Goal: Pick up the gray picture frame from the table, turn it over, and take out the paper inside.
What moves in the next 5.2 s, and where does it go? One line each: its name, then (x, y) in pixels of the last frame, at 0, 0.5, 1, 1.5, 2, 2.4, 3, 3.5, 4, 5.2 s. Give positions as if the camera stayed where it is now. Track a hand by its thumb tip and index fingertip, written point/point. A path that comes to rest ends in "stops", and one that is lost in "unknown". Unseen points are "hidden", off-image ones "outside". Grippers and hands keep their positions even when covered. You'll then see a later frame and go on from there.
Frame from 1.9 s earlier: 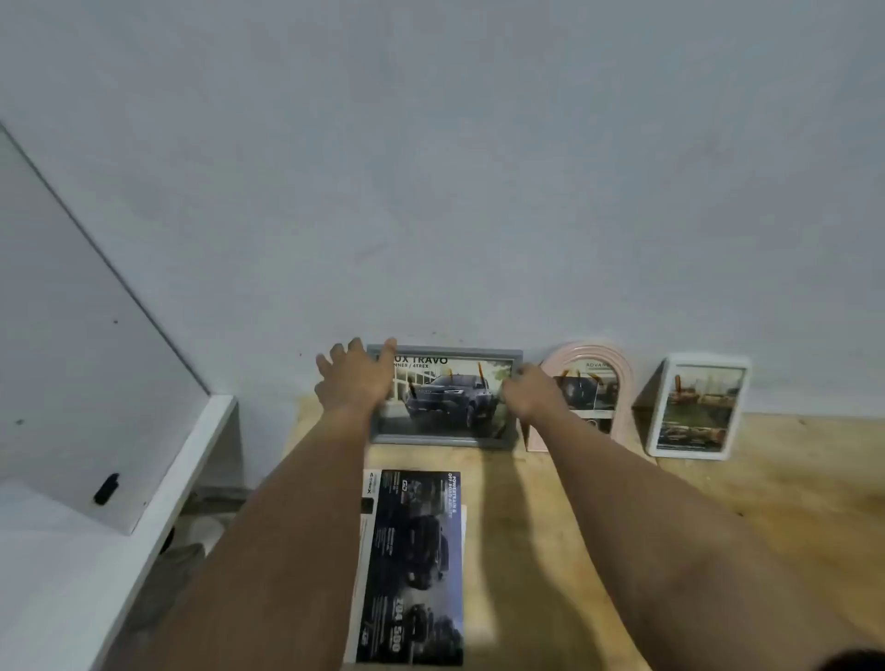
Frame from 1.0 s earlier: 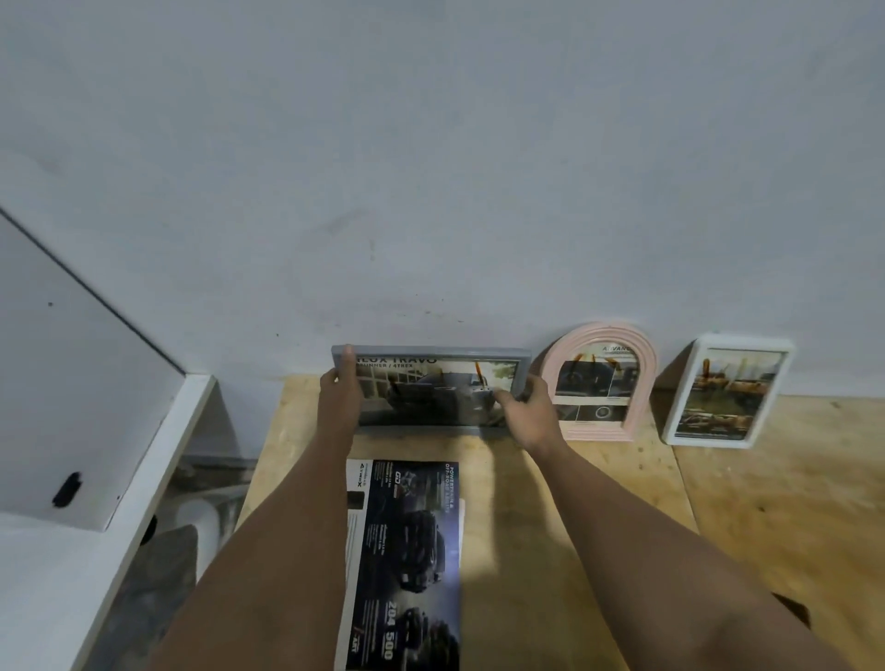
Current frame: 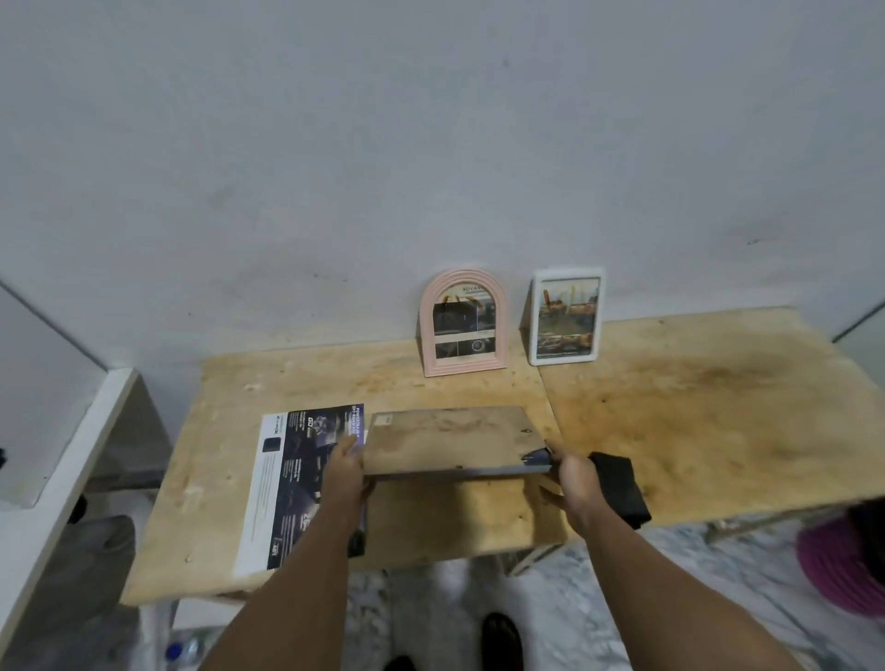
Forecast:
gray picture frame: (456, 448) (462, 461) (458, 472) stops
brown backing board: (451, 439) (465, 456) (460, 469) (454, 470) (454, 470) (454, 467) (457, 465) (458, 464) (472, 463) (623, 402)
left hand: (361, 458)/(361, 436) (385, 475)/(376, 466) (390, 493)/(382, 489) (373, 511)/(368, 515) (368, 510)/(367, 510) (372, 502)/(380, 499) (369, 508)/(376, 489) (371, 512)/(378, 492) (374, 509)/(380, 498) (391, 513)/(386, 501)
right hand: (555, 449)/(534, 453) (563, 469)/(546, 457) (539, 482)/(539, 470) (532, 484)/(533, 484) (525, 490)/(520, 497) (536, 486)/(535, 485) (529, 475)/(540, 479) (534, 470)/(540, 480) (550, 471)/(550, 476) (710, 419)/(701, 408)

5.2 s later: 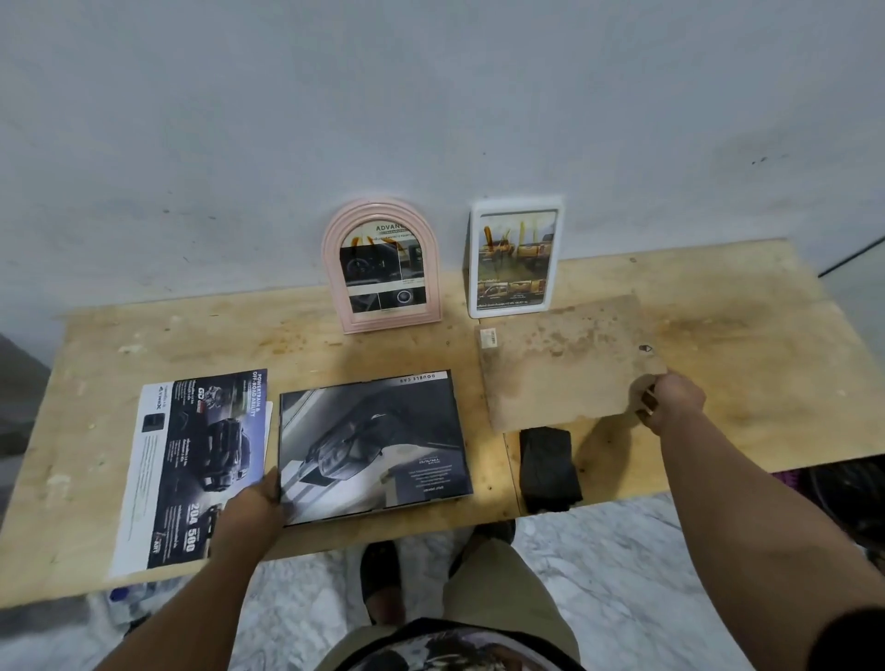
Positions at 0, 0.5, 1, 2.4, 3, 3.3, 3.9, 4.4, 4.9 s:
brochure page with gray car seat photo: (373, 445) (373, 445) (373, 445) (392, 438) (391, 438) (386, 438) (397, 411) (348, 345) (244, 367)
left hand: (286, 505)/(282, 490) (280, 507)/(282, 491) (271, 508)/(276, 470) (274, 507)/(276, 459) (273, 505)/(275, 458) (270, 509)/(276, 459) (266, 453)/(278, 456) (250, 380)/(286, 435) (121, 439)/(132, 433)
right hand: (663, 393)/(656, 377) (635, 378)/(662, 380) (450, 431)/(450, 407) (417, 458)/(436, 404) (404, 459)/(433, 401) (418, 457)/(437, 397) (442, 401)/(427, 387) (345, 324)/(335, 297) (281, 355)/(282, 348)

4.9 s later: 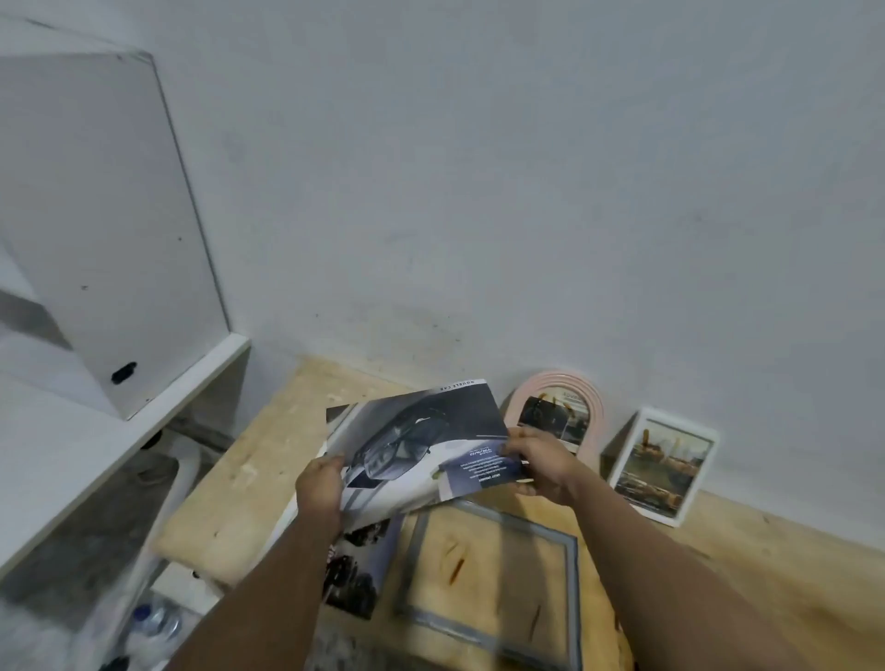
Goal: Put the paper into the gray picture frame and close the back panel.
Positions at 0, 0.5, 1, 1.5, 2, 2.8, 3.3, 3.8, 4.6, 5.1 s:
brochure page with gray car seat photo: (419, 450) (261, 479) (238, 503) (240, 500) (239, 496) stops
dark purple truck brochure page: (346, 553) (346, 553) (337, 521) (344, 521) (374, 487) (486, 515) (487, 566) (483, 579) stops
left hand: (345, 460)/(347, 460) (179, 529)/(174, 529) (227, 555)/(182, 531) (251, 549)/(220, 516) (253, 548)/(220, 515) (423, 508)/(420, 502) (418, 534)/(420, 524) (423, 538)/(421, 524) (435, 556)/(434, 521) (434, 547)/(434, 526)
right hand: (500, 453)/(498, 448) (348, 439)/(350, 427) (342, 461)/(355, 439) (373, 492)/(379, 440) (416, 462)/(416, 446) (533, 509)/(531, 512) (573, 601)/(573, 595) (565, 616)/(576, 608) (540, 603)/(539, 575) (567, 579)/(563, 559)

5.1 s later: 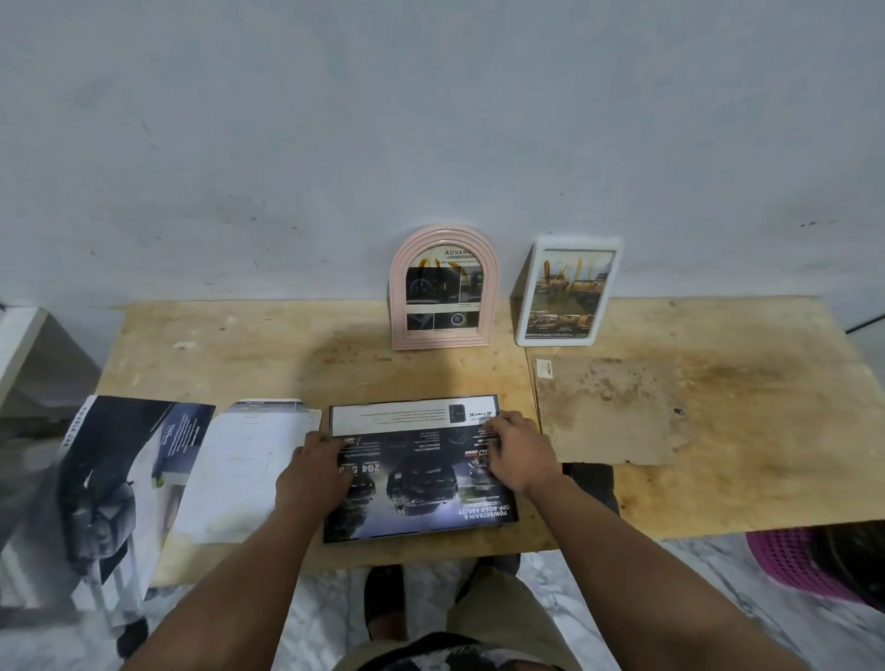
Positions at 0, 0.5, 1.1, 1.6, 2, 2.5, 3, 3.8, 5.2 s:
brown backing board: (610, 411) (610, 411) (612, 410) (612, 413) (593, 426) (473, 443) (417, 450) (423, 468) (415, 468)
left hand: (350, 468)/(347, 444) (360, 457)/(343, 430) (362, 456)/(339, 430) (362, 460)/(339, 430) (362, 480)/(342, 447) (343, 492)/(327, 481) (330, 498)/(327, 482) (340, 499)/(333, 491) (338, 485)/(328, 476)
right hand: (491, 445)/(486, 426) (622, 410)/(658, 410) (622, 422)/(690, 438) (639, 433)/(687, 460) (659, 456)/(671, 453) (537, 468)/(543, 459) (479, 472)/(492, 462) (482, 498)/(515, 471) (460, 482)/(478, 460)

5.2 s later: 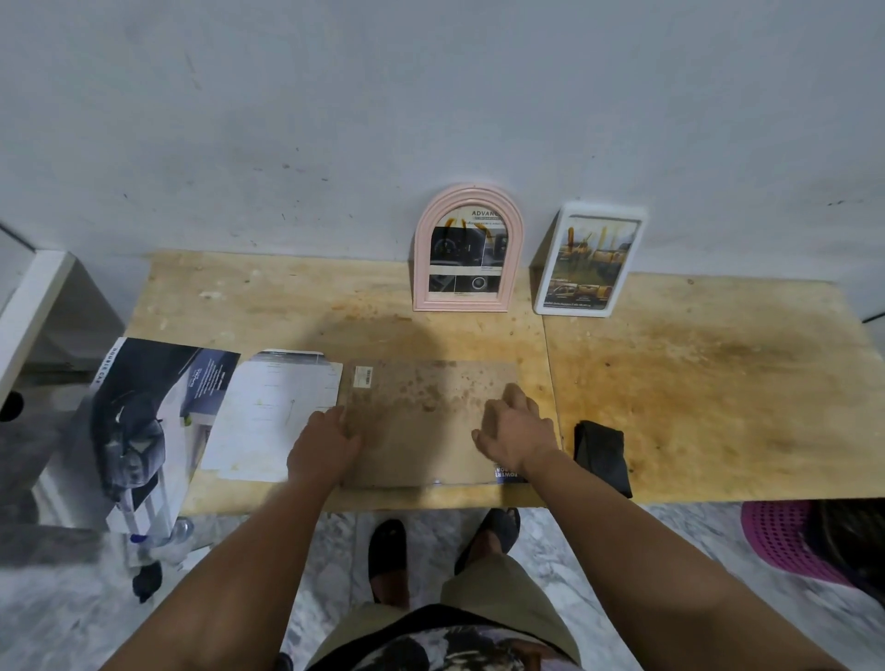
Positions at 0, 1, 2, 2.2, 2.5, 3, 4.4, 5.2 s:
left hand: (359, 431)/(347, 424) (393, 408)/(374, 393) (400, 414)/(399, 369) (399, 419)/(399, 376) (395, 422)/(390, 380) (396, 428)/(387, 383) (384, 464)/(367, 406) (352, 474)/(365, 426)
right hand: (476, 436)/(492, 418) (430, 429)/(427, 379) (419, 428)/(416, 378) (420, 429)/(416, 379) (451, 412)/(458, 373) (462, 418)/(481, 375) (485, 475)/(507, 412) (499, 474)/(511, 426)

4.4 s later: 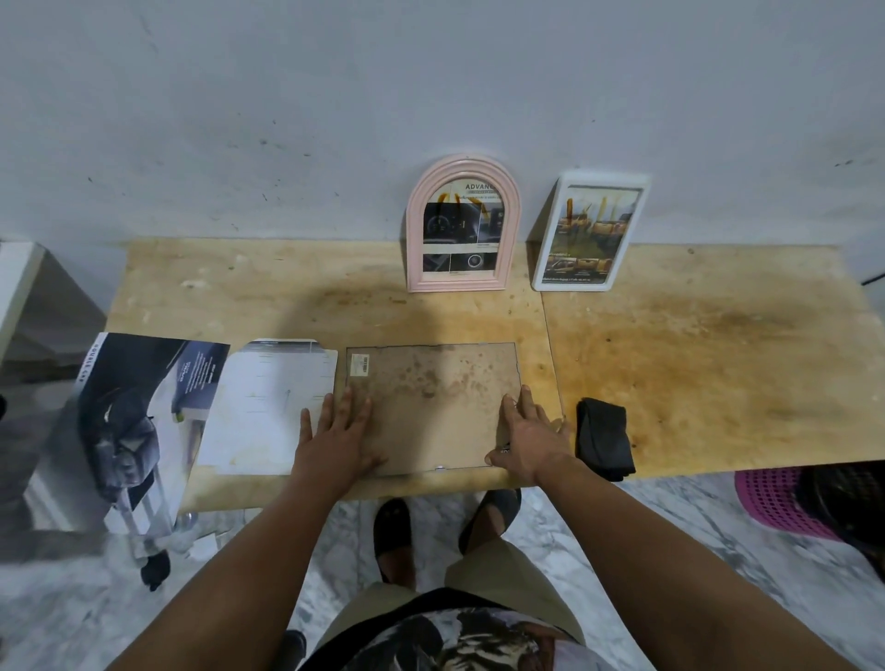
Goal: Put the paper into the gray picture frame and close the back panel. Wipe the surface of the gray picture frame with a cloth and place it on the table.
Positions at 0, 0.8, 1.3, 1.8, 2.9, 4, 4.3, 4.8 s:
gray picture frame: (433, 408) (433, 408) (434, 409) (446, 393) (446, 398) (438, 385) stops
brown backing board: (433, 408) (433, 408) (434, 409) (446, 385) hidden hidden hidden hidden
dark purple truck brochure page: hidden hidden (513, 453) (540, 412) (446, 400) (443, 384) stops
black folded cloth: (604, 437) (604, 437) (604, 437) (604, 437) (604, 437) (594, 441) (590, 440) (561, 397)
left hand: (385, 452)/(365, 393) (353, 463)/(364, 414) (363, 455)/(353, 420) (331, 415)/(348, 389) (352, 353)/(360, 367) (369, 379)/(371, 384) (378, 383)/(367, 387) (383, 397)/(364, 375)
right hand: (488, 458)/(508, 393) (502, 456)/(513, 407) (528, 435)/(535, 414) (553, 396)/(547, 392) (546, 384)/(532, 391) (597, 427)/(637, 433) (595, 436)/(604, 440) (567, 390)/(551, 391)

